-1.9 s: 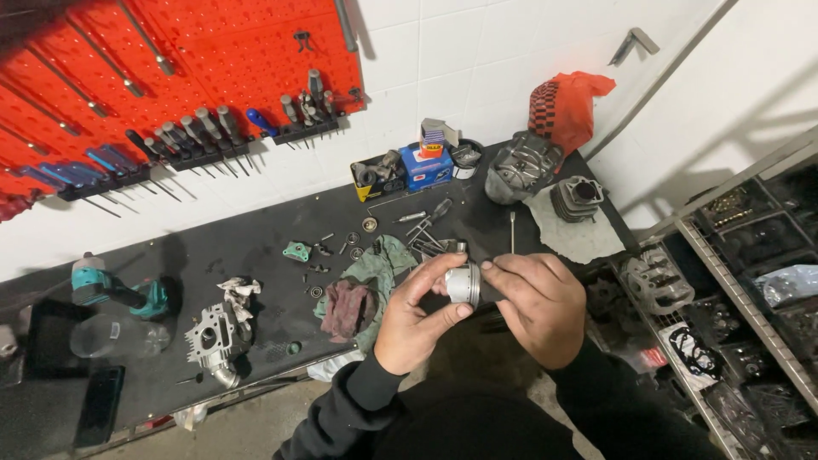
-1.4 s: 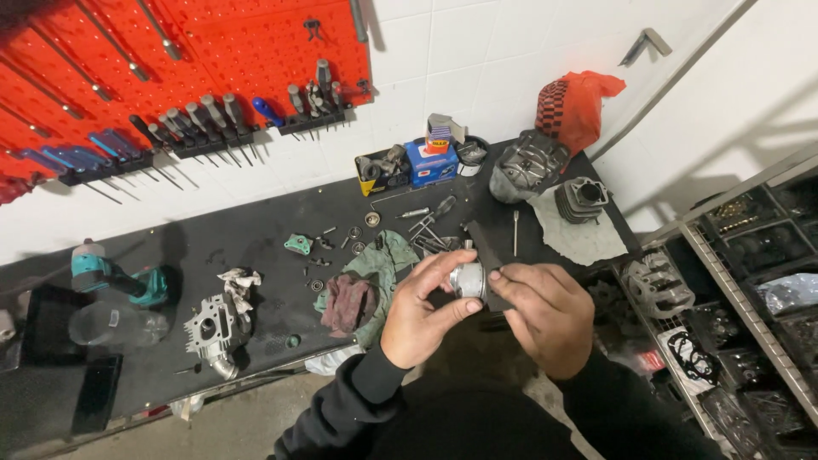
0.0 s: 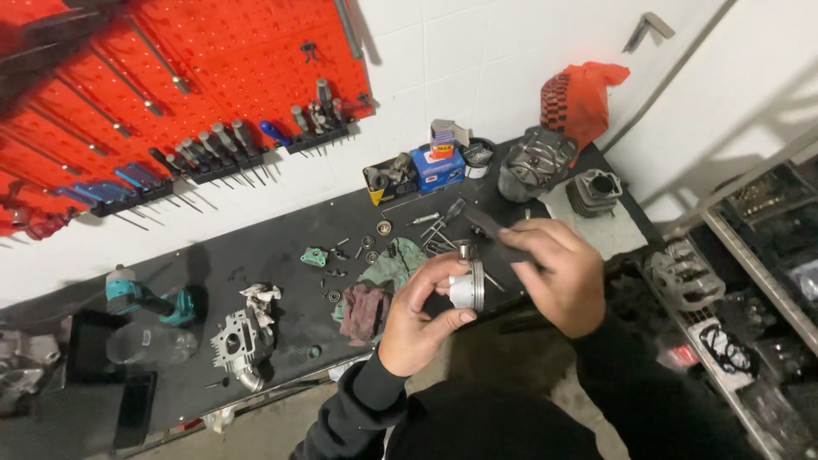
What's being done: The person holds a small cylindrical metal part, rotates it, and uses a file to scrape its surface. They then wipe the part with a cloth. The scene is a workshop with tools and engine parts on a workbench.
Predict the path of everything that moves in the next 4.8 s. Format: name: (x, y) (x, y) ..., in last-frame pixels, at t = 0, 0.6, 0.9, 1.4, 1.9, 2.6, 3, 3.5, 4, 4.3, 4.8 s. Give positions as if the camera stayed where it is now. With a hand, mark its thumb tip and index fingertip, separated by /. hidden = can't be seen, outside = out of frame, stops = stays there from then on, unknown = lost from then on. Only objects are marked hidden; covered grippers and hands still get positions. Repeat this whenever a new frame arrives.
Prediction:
dark sandpaper sheet: (498, 234) (485, 271) (484, 271) (487, 268) (480, 268) (479, 241) (471, 241) (476, 247) (474, 252) (470, 246) (480, 254)
left hand: (476, 319)/(463, 270) (471, 309)/(447, 254) (472, 306)/(450, 257) (469, 308)/(448, 263) (466, 305)/(446, 266) (468, 313)/(453, 254) (474, 311)/(458, 254) (478, 323)/(465, 269) (470, 316)/(454, 262) (472, 318)/(455, 266) (456, 323)/(446, 269)
right hand: (516, 269)/(505, 242) (495, 288)/(485, 260) (498, 298)/(481, 269) (501, 299)/(483, 270) (493, 289)/(476, 266) (505, 278)/(494, 249) (500, 292)/(481, 265) (506, 290)/(487, 265) (499, 292)/(482, 268) (495, 280)/(476, 254) (500, 274)/(498, 249)

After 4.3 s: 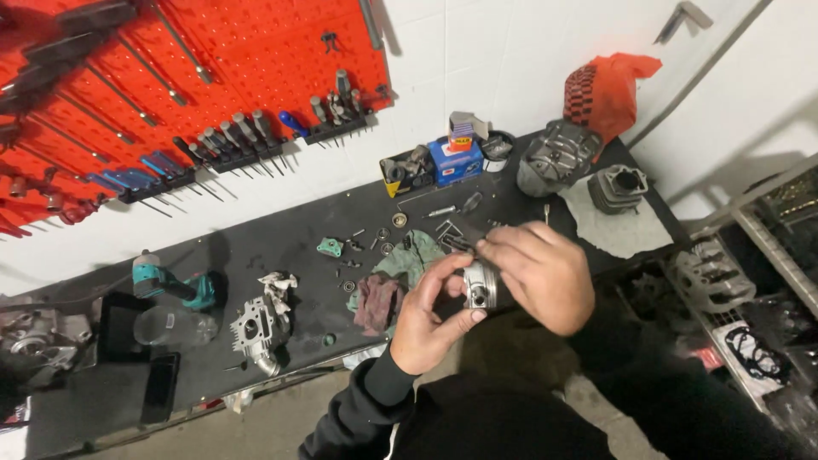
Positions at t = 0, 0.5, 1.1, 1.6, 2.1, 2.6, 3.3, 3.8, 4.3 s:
small silver piston: (481, 286) (461, 290) (466, 291) (465, 289) (472, 299) (469, 288) stops
dark sandpaper sheet: (479, 241) (489, 249) (479, 264) (481, 269) (482, 261) (478, 258) (504, 243) (477, 261) (479, 254)
left hand: (480, 314)/(465, 261) (464, 318)/(455, 264) (481, 317)/(468, 266) (477, 313)/(466, 260) (482, 321)/(470, 265) (480, 314)/(469, 261) (469, 319)/(456, 261) (474, 306)/(465, 273) (483, 309)/(465, 271)
right hand: (504, 276)/(485, 250) (510, 270)/(508, 245) (502, 302)/(488, 274) (503, 303)/(484, 273) (502, 298)/(487, 275) (495, 299)/(484, 282) (525, 265)/(517, 244) (504, 292)/(490, 267) (504, 303)/(487, 280)

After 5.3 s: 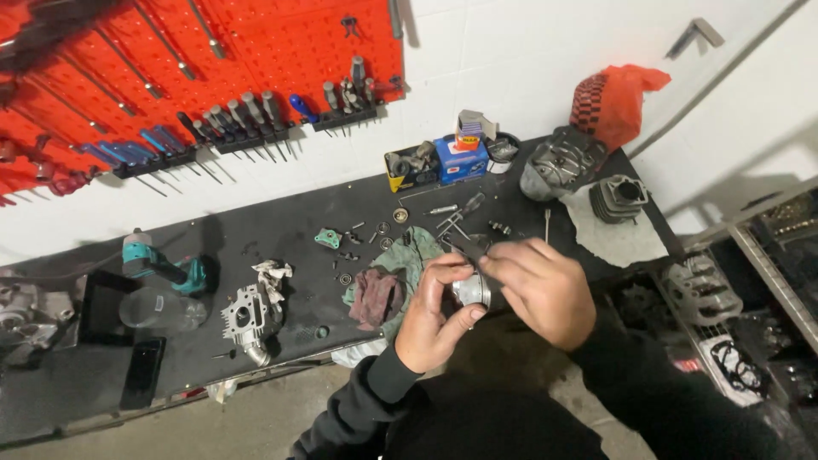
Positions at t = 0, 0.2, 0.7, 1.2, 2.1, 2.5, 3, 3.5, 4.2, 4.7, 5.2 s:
small silver piston: (472, 290) (466, 290) (412, 283) (425, 283) (445, 265) (444, 263) (442, 261) (443, 264) (448, 271) (401, 267) (420, 274)
dark sandpaper sheet: (477, 256) (479, 267) (496, 274) (500, 254) (460, 265) (468, 259) (453, 272) (457, 272) (471, 281) (488, 291) (505, 265)
left hand: (482, 311)/(465, 273) (479, 312)/(464, 274) (391, 308)/(397, 259) (391, 270)/(426, 246) (429, 250)/(432, 244) (427, 242)/(432, 239) (430, 241)/(433, 238) (428, 246)/(433, 244) (426, 252)/(431, 249) (366, 249)/(391, 235) (384, 269)/(404, 260)
right hand: (504, 291)/(484, 265) (503, 298)/(484, 274) (512, 277)/(510, 259) (508, 286)/(527, 273) (464, 278)/(451, 245) (467, 273)/(452, 244) (466, 274)/(451, 245) (465, 272)/(446, 244) (478, 262)/(459, 236) (510, 280)/(502, 258) (530, 271)/(545, 254)

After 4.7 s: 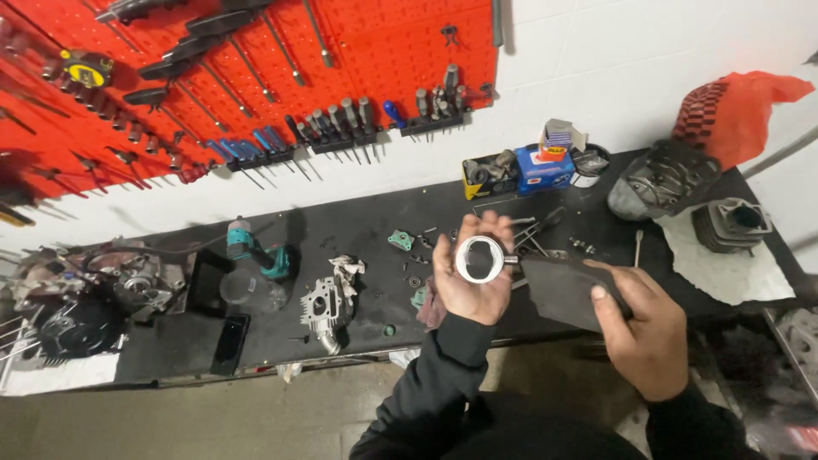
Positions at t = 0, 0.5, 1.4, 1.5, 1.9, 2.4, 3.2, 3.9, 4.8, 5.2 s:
small silver piston: (479, 259) (497, 268) (521, 278) (522, 277) (527, 280) (522, 277) (530, 279) (534, 282) (528, 273) (539, 265)
dark sandpaper sheet: (573, 293) (592, 271) (540, 263) (541, 262) (539, 273) (542, 267) (540, 276) (545, 272) (537, 276) (547, 264)
left hand: (445, 238)/(472, 226) (461, 259)/(483, 252) (511, 260)/(511, 255) (512, 260)/(513, 258) (518, 263)/(515, 261) (516, 261)/(514, 257) (523, 266)/(520, 264) (526, 263)/(523, 261) (518, 254)/(517, 254) (532, 249)/(528, 249)
right hand: (600, 284)/(592, 261) (620, 278)/(639, 263) (545, 295)/(538, 264) (547, 295)/(538, 264) (549, 289)/(541, 257) (547, 295)/(537, 261) (547, 290)/(540, 263) (552, 285)/(544, 257) (549, 281)/(542, 254) (562, 272)/(553, 249)

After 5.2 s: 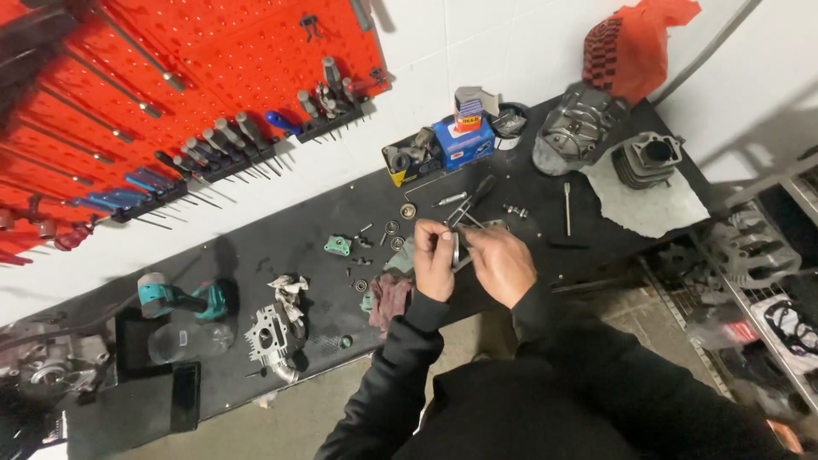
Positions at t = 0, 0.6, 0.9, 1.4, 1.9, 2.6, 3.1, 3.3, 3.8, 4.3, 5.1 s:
small silver piston: (455, 248) (473, 219) (483, 217) (515, 230) (454, 291) (344, 420) (377, 372) (409, 345) hidden hidden hidden
dark sandpaper sheet: (470, 240) (586, 222) (608, 220) (600, 220) stops
light green cloth: (400, 259) (400, 259) (400, 259) (400, 259) (400, 259) (351, 307) (373, 291) (367, 299) (380, 282) (370, 275) (385, 284)
left hand: (445, 234)/(442, 234) (423, 208)/(438, 207) (431, 205)/(451, 204) (426, 219)/(473, 214) (384, 276)/(432, 265) (336, 414)/(346, 407) (371, 371)/(381, 359) (404, 343)/(415, 335) (446, 322)/(444, 317) (443, 313)/(447, 318) (449, 308)/(451, 313)
right hand: (473, 254)/(460, 233) (595, 212)/(596, 200) (616, 240)/(606, 211) (581, 238)/(568, 231) (550, 258)/(535, 250) (463, 317)/(462, 293) (478, 317)/(482, 315) (480, 304)/(473, 301) (453, 317)/(456, 302) (451, 302)/(450, 297) (456, 304)/(457, 299)

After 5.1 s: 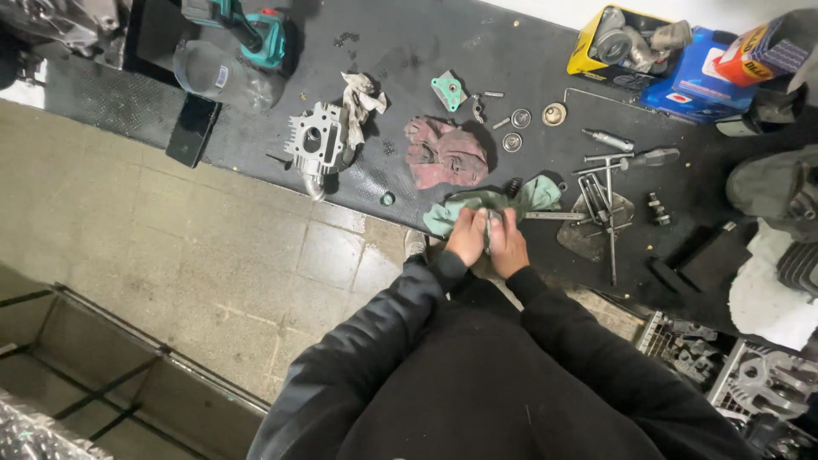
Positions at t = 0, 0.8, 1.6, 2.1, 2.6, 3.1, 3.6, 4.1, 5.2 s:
light green cloth: (486, 211) (488, 205) (543, 217) (500, 222) (483, 238) (425, 286) (436, 240) (361, 298) (410, 216)
left hand: (483, 211)/(479, 214) (485, 204)/(479, 204) (433, 199)/(426, 185) (439, 161)/(432, 154) (505, 143)/(507, 131) (488, 122)/(492, 125) (480, 79)/(513, 96) (496, 133)/(497, 117) (428, 95)/(447, 69)
right hand: (496, 218)/(497, 210) (496, 206)/(494, 199) (615, 200)/(590, 206) (534, 208)/(527, 201) (519, 146)/(509, 140) (499, 183)/(493, 129) (482, 206)/(514, 122) (561, 159)/(533, 104) (642, 179)/(566, 87)

